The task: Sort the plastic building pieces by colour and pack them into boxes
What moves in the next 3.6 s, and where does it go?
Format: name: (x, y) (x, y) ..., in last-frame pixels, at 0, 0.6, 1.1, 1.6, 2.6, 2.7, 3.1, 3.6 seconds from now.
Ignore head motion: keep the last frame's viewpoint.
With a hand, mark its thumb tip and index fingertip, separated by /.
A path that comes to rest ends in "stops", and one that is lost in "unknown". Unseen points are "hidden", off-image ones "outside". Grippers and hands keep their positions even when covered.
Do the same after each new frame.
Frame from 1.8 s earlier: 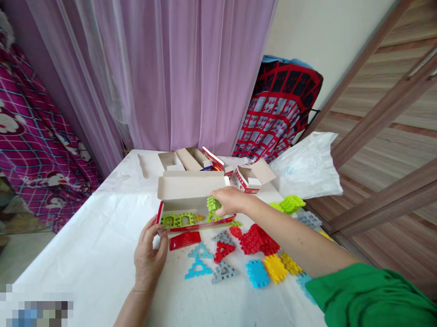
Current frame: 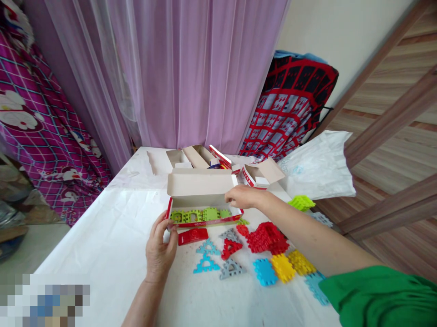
stack of lime green building pieces: (305, 201) (305, 201) (299, 199) (291, 182) (224, 206) (225, 205) (227, 201) (226, 204)
right hand: (233, 203)/(226, 204) (306, 201)/(302, 187) (292, 205)/(297, 191) (280, 188)/(283, 177) (224, 211)/(230, 198) (223, 212)/(230, 198) (221, 206)/(232, 197) (220, 210)/(231, 200)

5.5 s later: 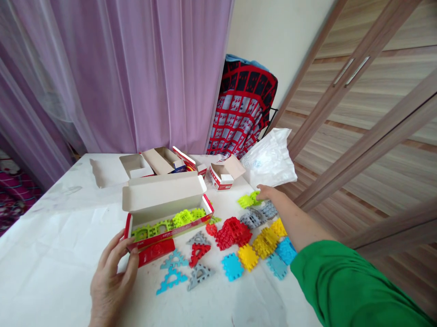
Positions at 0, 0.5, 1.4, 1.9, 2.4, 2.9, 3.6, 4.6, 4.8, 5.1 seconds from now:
stack of lime green building pieces: (256, 196) (240, 194) (200, 188) (161, 218) (153, 217) (156, 230) (148, 232) stops

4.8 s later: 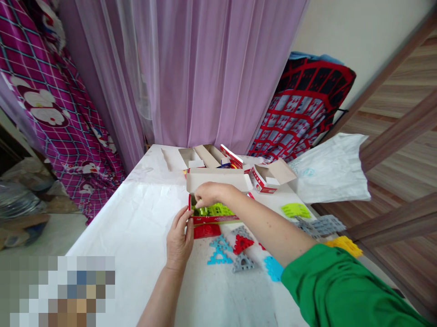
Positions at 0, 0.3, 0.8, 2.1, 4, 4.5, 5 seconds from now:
stack of lime green building pieces: (202, 211) (202, 209) (206, 210) (202, 210) (217, 208) stops
stack of lime green building pieces: (301, 211) (301, 211) (301, 211) (301, 211) (301, 211) (303, 208) (307, 200)
right hand: (197, 210)/(200, 207) (202, 207)/(196, 207) (208, 199)/(204, 201) (207, 208)/(203, 206) unknown

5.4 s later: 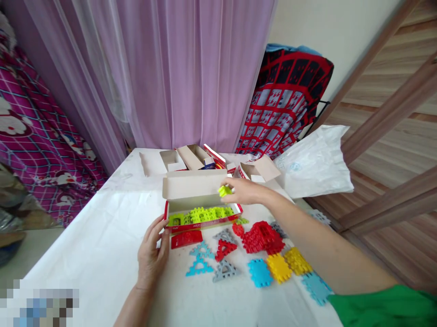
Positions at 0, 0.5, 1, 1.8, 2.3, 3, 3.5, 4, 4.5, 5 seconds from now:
long red cardboard box: (201, 203) (198, 202) (198, 202) (198, 204) (198, 203) (199, 202) (198, 203) (199, 203) (193, 205) (188, 207)
stack of lime green building pieces: (225, 191) (181, 211) (179, 206) (173, 220) stops
left hand: (167, 232)/(168, 222) (165, 232)/(168, 221) (164, 232)/(168, 221) (164, 232)/(168, 221) (164, 232)/(168, 221) (167, 231)/(168, 220) (167, 232)/(167, 221) (167, 232)/(167, 221) (165, 231)/(162, 227) (157, 235)/(157, 232)
right hand: (224, 200)/(221, 187) (179, 222)/(184, 208) (176, 216)/(184, 203) (182, 216)/(180, 213) (188, 215)/(184, 213) (250, 187)/(249, 187) (273, 212)/(271, 201) (272, 214)/(271, 204) (253, 201)/(250, 198) (238, 208)/(235, 202)

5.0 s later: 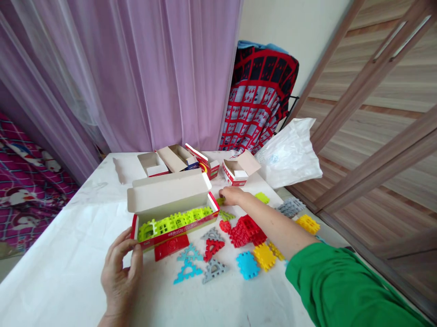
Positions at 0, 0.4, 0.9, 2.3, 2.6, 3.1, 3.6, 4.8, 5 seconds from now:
stack of lime green square pieces: (262, 198) (262, 198) (262, 198) (262, 198) (257, 199) (247, 190) (198, 198) (184, 209) (181, 212)
small green building piece: (221, 201) (221, 187) (201, 211) (201, 211) (201, 211) (201, 211) hidden hidden hidden
right hand: (225, 205)/(221, 199) (225, 190)/(224, 188) (213, 192)/(209, 189) (251, 193)/(250, 184) (256, 206)/(253, 194) (249, 199)/(245, 192) (208, 205)/(203, 192) (191, 217)/(191, 203) (187, 219)/(190, 205)

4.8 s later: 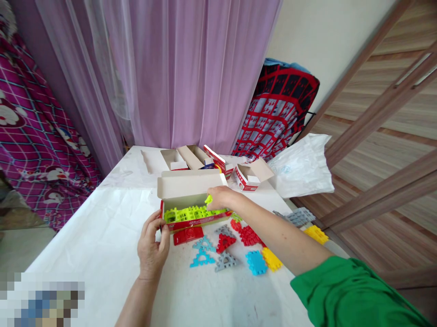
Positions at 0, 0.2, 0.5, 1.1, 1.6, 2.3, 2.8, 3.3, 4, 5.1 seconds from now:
stack of lime green square pieces: (209, 200) (205, 202) (203, 198) (194, 200) (183, 199) (173, 215) stops
right hand: (209, 210)/(208, 198) (205, 212)/(207, 200) (199, 210)/(202, 197) (187, 212)/(194, 200) (177, 209)/(182, 201) (181, 214)/(178, 210) (186, 211)/(185, 211) (191, 214)/(190, 210) (210, 205)/(213, 213) (195, 204)/(189, 204)

